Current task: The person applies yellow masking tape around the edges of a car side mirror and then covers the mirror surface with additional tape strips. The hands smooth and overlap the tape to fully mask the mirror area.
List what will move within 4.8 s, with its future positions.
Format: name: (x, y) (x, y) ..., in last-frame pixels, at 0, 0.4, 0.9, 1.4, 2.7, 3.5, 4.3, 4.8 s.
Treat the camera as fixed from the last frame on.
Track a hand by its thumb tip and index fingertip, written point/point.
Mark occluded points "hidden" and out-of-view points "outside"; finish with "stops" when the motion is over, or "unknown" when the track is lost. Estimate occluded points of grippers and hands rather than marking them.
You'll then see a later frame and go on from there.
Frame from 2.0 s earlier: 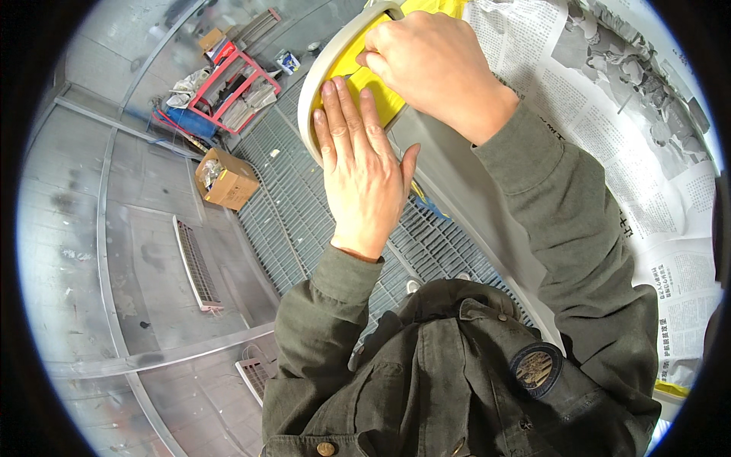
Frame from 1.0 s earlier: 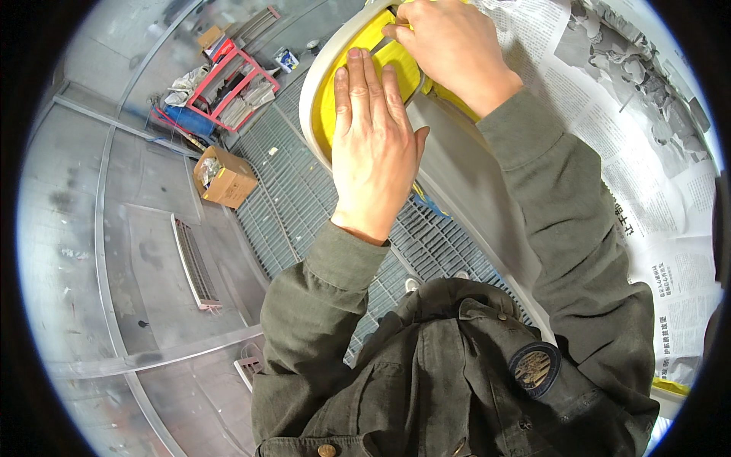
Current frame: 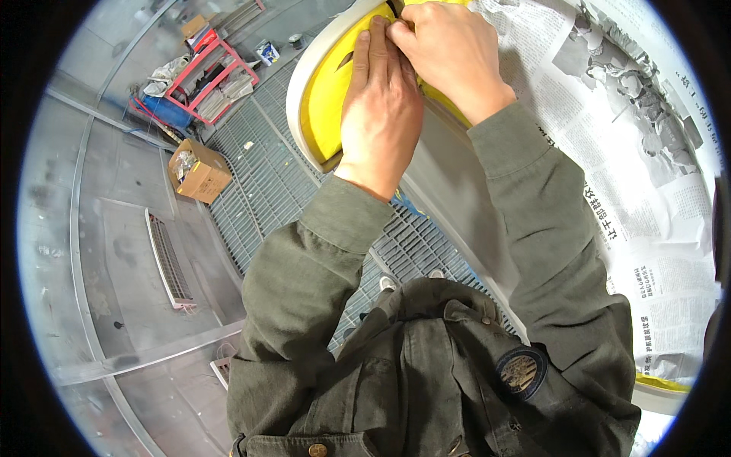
roll of yellow masking tape: (421, 60) (424, 54) (441, 94) (423, 100) hidden (388, 78) (409, 64) (433, 104)
left hand: (408, 84)/(401, 36) (403, 83)/(397, 38) (397, 93)/(393, 39) (389, 157)/(347, 92) (332, 102)/(308, 98) (323, 85)/(278, 62) (388, 121)/(363, 90) (341, 126)/(334, 118)
right hand: (401, 25)/(416, 36) (436, 20)/(427, 29) (467, 58)/(443, 50) (430, 104)/(425, 61) (360, 61)/(380, 61) (381, 77)/(383, 67) (398, 50)/(420, 51) (407, 100)/(414, 98)

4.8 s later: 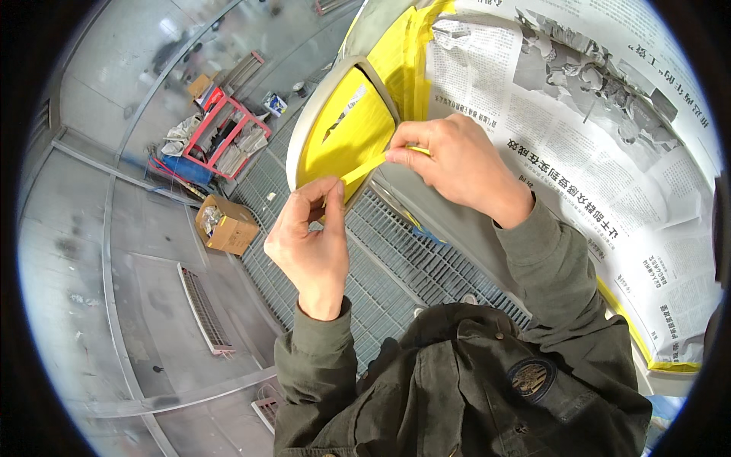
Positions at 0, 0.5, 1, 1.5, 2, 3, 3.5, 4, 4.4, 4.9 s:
roll of yellow masking tape: (413, 152) hidden hidden hidden hidden hidden hidden (426, 119) (419, 170) (397, 181)
left hand: (338, 187)/(329, 182) (323, 161)/(314, 160) (323, 138)/(312, 119) (320, 138)/(314, 114) (318, 139)/(312, 121) (395, 176)/(364, 119) (391, 170)/(369, 116) (392, 145)/(379, 101) (394, 167)/(391, 153) (377, 185)/(369, 184)
right hand: (389, 154)/(397, 149) (366, 119)/(387, 119) (364, 100)/(376, 99) (353, 98)/(369, 93) (349, 98)/(368, 93) (379, 108)/(393, 108) (384, 96)/(395, 101) (436, 106)/(424, 94) (429, 174)/(421, 129) (405, 184)/(400, 180)

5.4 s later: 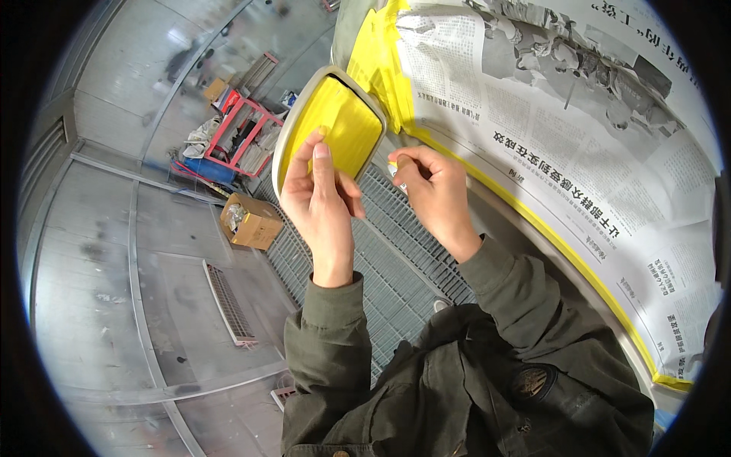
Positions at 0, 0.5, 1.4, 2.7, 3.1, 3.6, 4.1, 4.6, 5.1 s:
roll of yellow masking tape: (395, 173) (376, 168) hidden hidden hidden hidden hidden (371, 221) (359, 242)
left hand: (319, 145)/(332, 136) (335, 121)/(329, 111) (345, 129)/(324, 114) (268, 210)/(273, 200) (243, 209)/(250, 194) (238, 208)/(265, 179) (236, 208)/(262, 182) (242, 209)/(264, 184) (243, 207)/(264, 180)
right hand: (402, 159)/(392, 156) (382, 161)/(374, 156) (356, 160)/(345, 95) (365, 140)/(358, 91) (339, 221)/(293, 181) (342, 200)/(301, 154) (332, 221)/(291, 191) (374, 205)/(365, 161) (362, 224)/(356, 172)

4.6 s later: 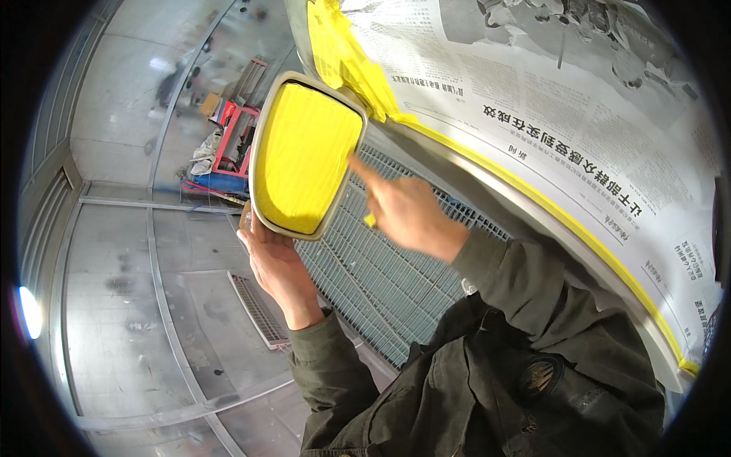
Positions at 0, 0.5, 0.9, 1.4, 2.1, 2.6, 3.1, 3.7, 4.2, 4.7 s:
roll of yellow masking tape: (370, 221) (361, 244) (347, 254) (351, 233) (352, 228) hidden hidden hidden (347, 298) (413, 306)
left hand: (235, 233)/(257, 201) (236, 231)/(255, 198) (237, 231)/(257, 200) (235, 230)/(259, 199) (235, 232)/(256, 200) (237, 233)/(257, 202) (236, 233)/(256, 202) (240, 231)/(261, 202) (248, 231)/(265, 200) (334, 275)/(361, 259)
right hand: (370, 203)/(353, 159) (362, 225)/(345, 172) (351, 225)/(337, 178) (353, 210)/(344, 169) (357, 204)/(347, 162) (340, 247)/(300, 216) (318, 212)/(282, 170) (365, 159)/(358, 107) (331, 254)/(331, 204) (395, 275)/(383, 271)

